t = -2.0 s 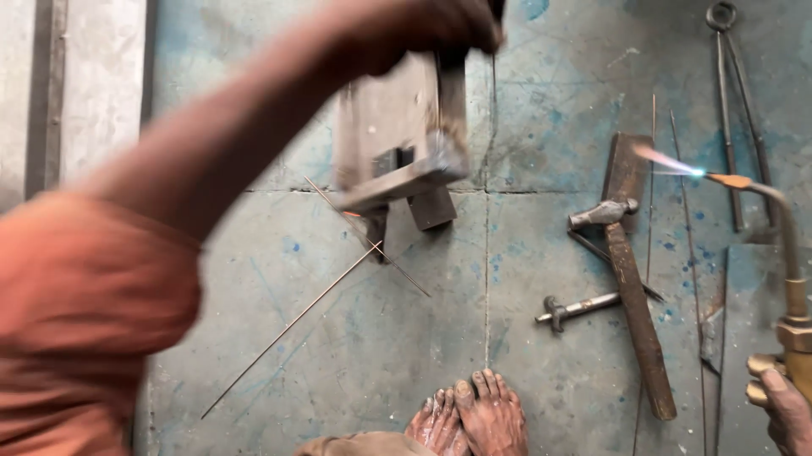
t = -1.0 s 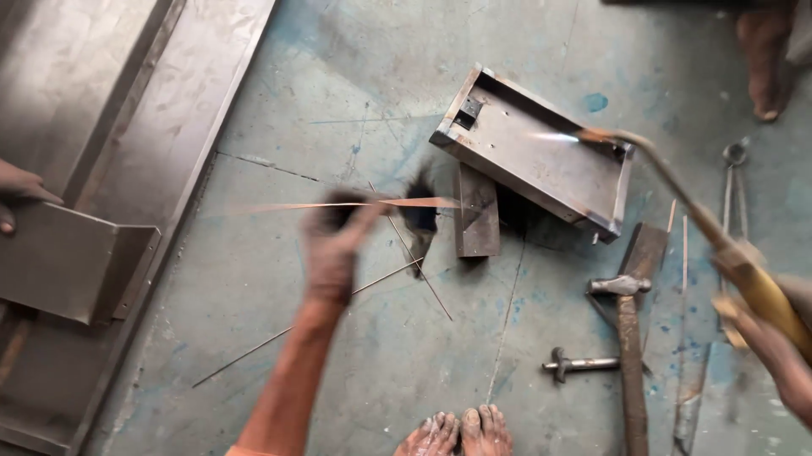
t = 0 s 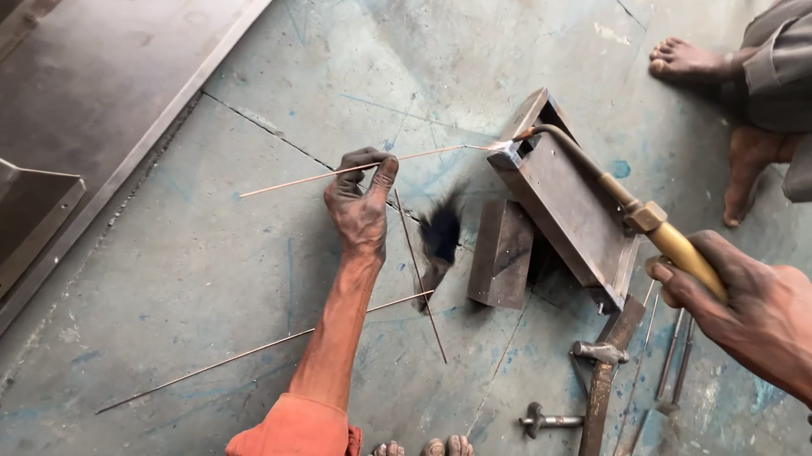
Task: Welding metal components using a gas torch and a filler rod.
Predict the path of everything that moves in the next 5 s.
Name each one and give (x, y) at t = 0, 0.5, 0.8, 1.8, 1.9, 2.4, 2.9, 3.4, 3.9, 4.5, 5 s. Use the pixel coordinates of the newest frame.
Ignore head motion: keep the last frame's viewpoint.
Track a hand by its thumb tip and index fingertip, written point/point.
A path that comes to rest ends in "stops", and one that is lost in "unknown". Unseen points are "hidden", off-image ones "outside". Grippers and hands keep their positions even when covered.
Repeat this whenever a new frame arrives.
right hand: (655, 279)/(680, 272) (657, 288)/(681, 287) (656, 287)/(679, 283) (654, 272)/(675, 269) (654, 272)/(676, 273) (657, 266)/(680, 266) (655, 266)/(679, 270) (664, 263)/(681, 250) stops

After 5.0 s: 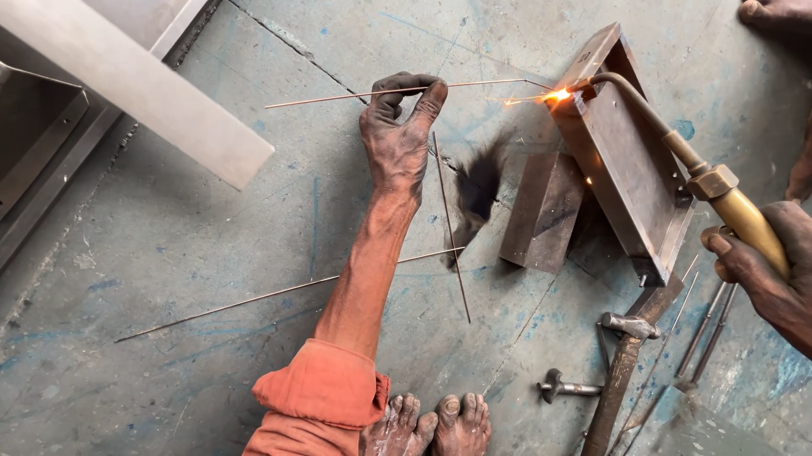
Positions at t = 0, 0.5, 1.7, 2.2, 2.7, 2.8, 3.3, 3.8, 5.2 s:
brass gas welding torch: (713, 182) (712, 181) (706, 179) (698, 182) (694, 181) (693, 180) (691, 179) (688, 180) (658, 414)
copper filler rod with bent tip: (409, 90) (407, 89) (402, 90) (397, 92) (397, 95) (398, 94) (397, 94) (392, 82) (448, 190)
left hand: (449, 90)/(434, 87) (446, 88)/(433, 87) (442, 89)/(427, 86) (432, 89)/(421, 83) (434, 93)/(423, 90) (435, 92)/(423, 89) (437, 91)/(425, 89) (438, 90)/(424, 87) (421, 191)/(420, 186)
right hand: (711, 243)/(728, 231) (708, 242)/(730, 230) (701, 242)/(726, 231) (694, 244)/(716, 234) (692, 243)/(715, 227) (692, 240)/(713, 226) (692, 235)/(711, 226) (687, 235)/(706, 229) (649, 424)/(624, 412)

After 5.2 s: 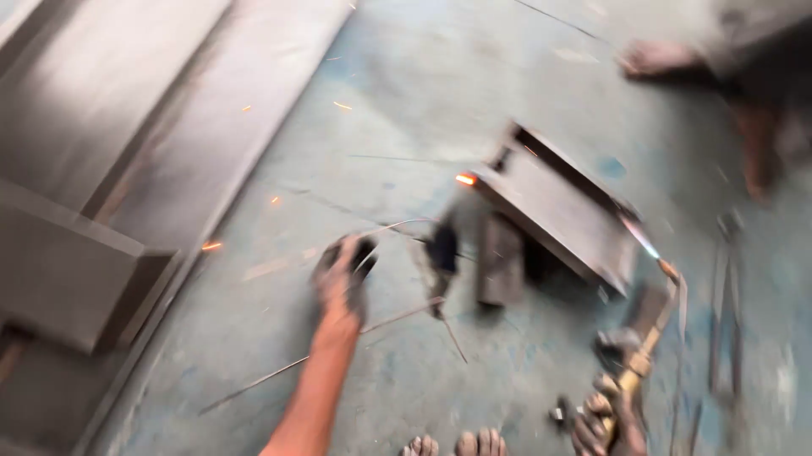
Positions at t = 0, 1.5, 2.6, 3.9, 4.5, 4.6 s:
shallow sheet metal box: (553, 206) (487, 165) (483, 181) stops
brass gas welding torch: (638, 364) (692, 363) (646, 298) (531, 318) (533, 351) (533, 354)
copper filler rod with bent tip: (381, 229) (365, 251) (323, 283) (260, 197) (297, 236) (292, 238)
left hand: (348, 239)/(352, 235) (450, 136)/(433, 152) (328, 313)/(329, 291) (367, 220)/(365, 219) (353, 232)/(343, 227) (350, 233)/(339, 229)
right hand: (632, 375)/(609, 371) (663, 392)/(654, 374) (639, 357)/(633, 347) (558, 366)/(565, 352) (561, 403)/(570, 393) (560, 406)/(569, 399)

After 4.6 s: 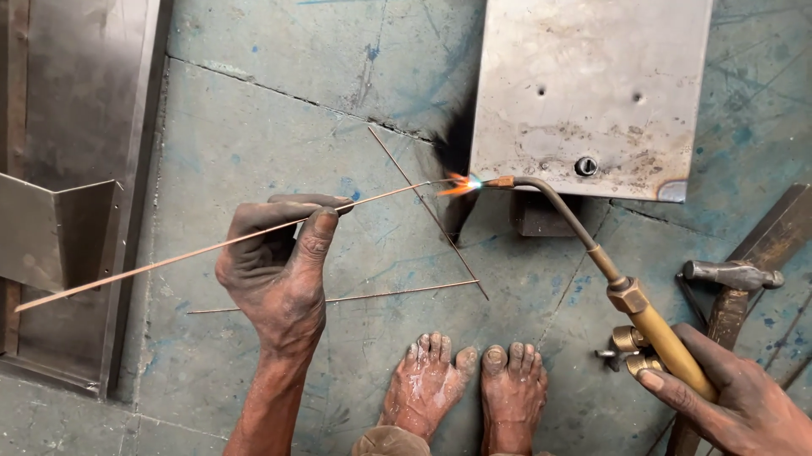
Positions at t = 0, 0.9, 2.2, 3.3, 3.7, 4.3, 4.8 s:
brass gas welding torch: (627, 296) (619, 296) (627, 297) (618, 307) (624, 312) stops
copper filler rod with bent tip: (239, 238) (251, 236) (248, 232) (256, 230) (251, 231) (256, 232) (260, 234)
left hand: (331, 215)/(311, 214) (340, 218)/(324, 215) (336, 213)/(320, 212) (340, 213)/(320, 207) (339, 215)/(321, 210) (347, 220)/(331, 214) (351, 222)/(333, 217)
right hand: (648, 375)/(664, 358) (639, 379)/(656, 360) (639, 382)/(652, 360) (635, 388)/(651, 370) (642, 393)/(658, 380) stops

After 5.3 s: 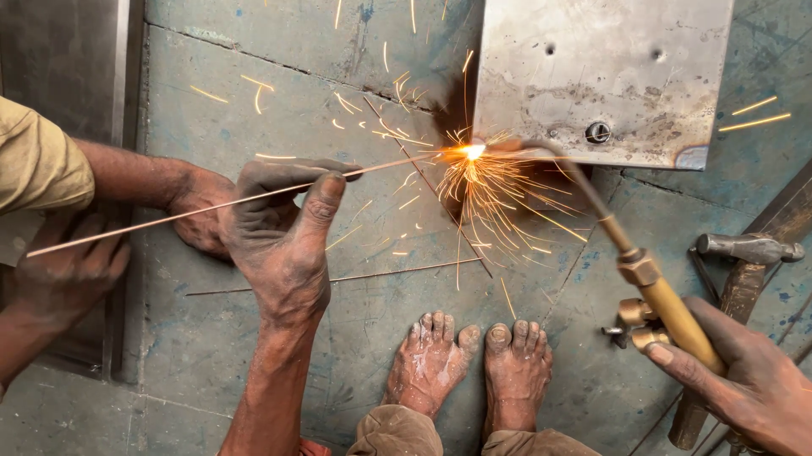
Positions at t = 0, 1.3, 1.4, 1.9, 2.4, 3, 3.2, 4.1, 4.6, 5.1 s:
brass gas welding torch: (639, 269) (635, 274) (634, 274) (645, 271) (625, 275) (628, 280) (626, 281) (636, 284) (626, 289) (628, 286)
left hand: (342, 186)/(323, 179) (325, 179)/(305, 176) (324, 178)/(305, 174) (334, 173)/(318, 181) (335, 176)/(319, 175) (350, 184)/(332, 182) (350, 186)/(331, 181) (341, 183)/(324, 184) stops
right hand: (639, 346)/(655, 330) (650, 355)/(669, 346) (648, 355)/(667, 343) (652, 352)/(670, 338) (638, 356)/(652, 335) (640, 358)/(657, 348) (637, 360)/(653, 347) (648, 363)/(666, 356) (639, 369)/(653, 360) (638, 369)/(654, 355)

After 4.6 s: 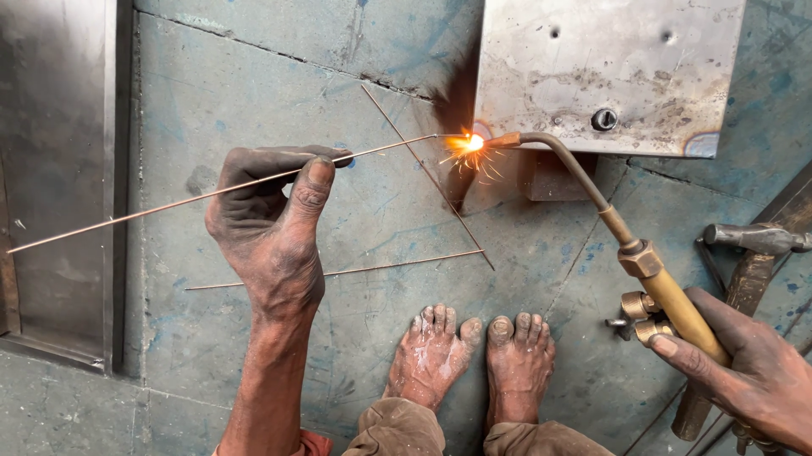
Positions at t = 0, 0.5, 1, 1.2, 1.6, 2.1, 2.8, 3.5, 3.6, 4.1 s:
brass gas welding torch: (641, 260) (642, 257) (638, 256) (642, 251) (653, 258) (644, 255) (647, 254) (653, 253) (660, 249) (638, 256)
right hand: (654, 341)/(670, 332) (653, 341)/(670, 326) (650, 339)/(668, 326) (652, 337)/(672, 322) (663, 339)/(675, 323) (653, 335)/(669, 318) (655, 335)/(674, 320) (660, 336)/(681, 329) (662, 334)/(681, 319) (646, 337)/(666, 325)

